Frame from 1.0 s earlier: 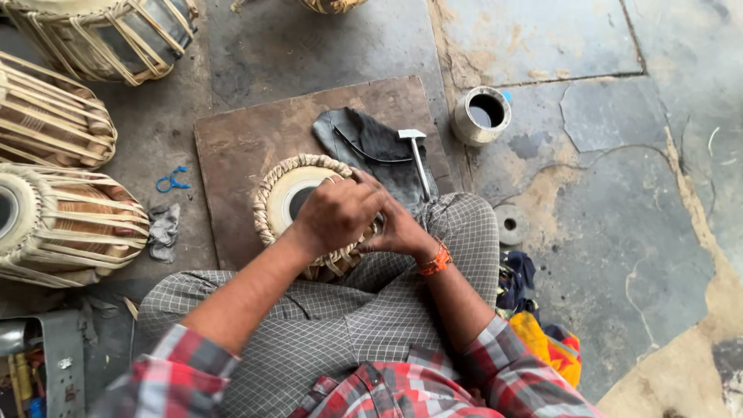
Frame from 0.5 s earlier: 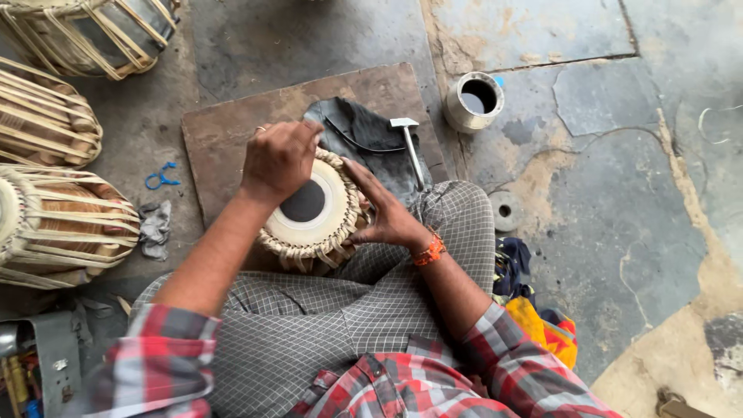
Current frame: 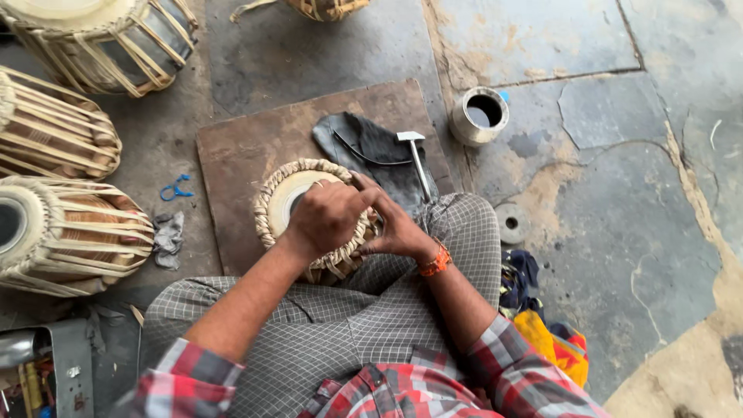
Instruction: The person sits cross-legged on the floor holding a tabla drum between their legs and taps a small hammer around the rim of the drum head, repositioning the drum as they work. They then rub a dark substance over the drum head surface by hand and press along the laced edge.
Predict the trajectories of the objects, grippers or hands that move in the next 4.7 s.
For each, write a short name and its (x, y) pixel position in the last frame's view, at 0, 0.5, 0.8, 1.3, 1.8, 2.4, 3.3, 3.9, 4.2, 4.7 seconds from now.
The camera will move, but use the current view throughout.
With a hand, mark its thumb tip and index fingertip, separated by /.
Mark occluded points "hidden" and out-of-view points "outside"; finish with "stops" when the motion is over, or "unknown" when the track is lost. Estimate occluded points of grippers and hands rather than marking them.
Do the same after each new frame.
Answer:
thin pale stick tool: (318, 183) (266, 146) (277, 153) (282, 152) (287, 151) (287, 188) (303, 197) (262, 170) (256, 174) (299, 195)
left hand: (338, 182)/(349, 175) (327, 169)/(330, 169) (322, 160)/(320, 171) (340, 167)/(334, 177) (339, 157)/(332, 166) (331, 196)/(323, 200) (341, 196)/(333, 201) (329, 180)/(321, 190) (329, 181)/(321, 189) (335, 185)/(329, 191)

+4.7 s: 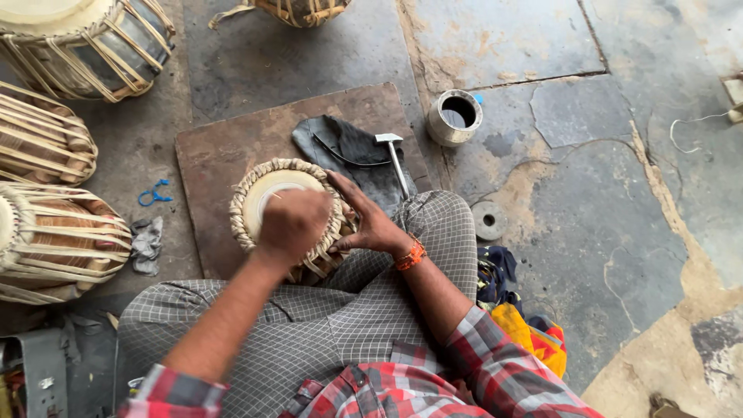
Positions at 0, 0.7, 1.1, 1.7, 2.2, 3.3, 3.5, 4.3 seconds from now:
thin pale stick tool: (276, 196) (284, 196) (291, 199) (268, 186) (274, 189) (253, 180) (280, 191) (269, 195)

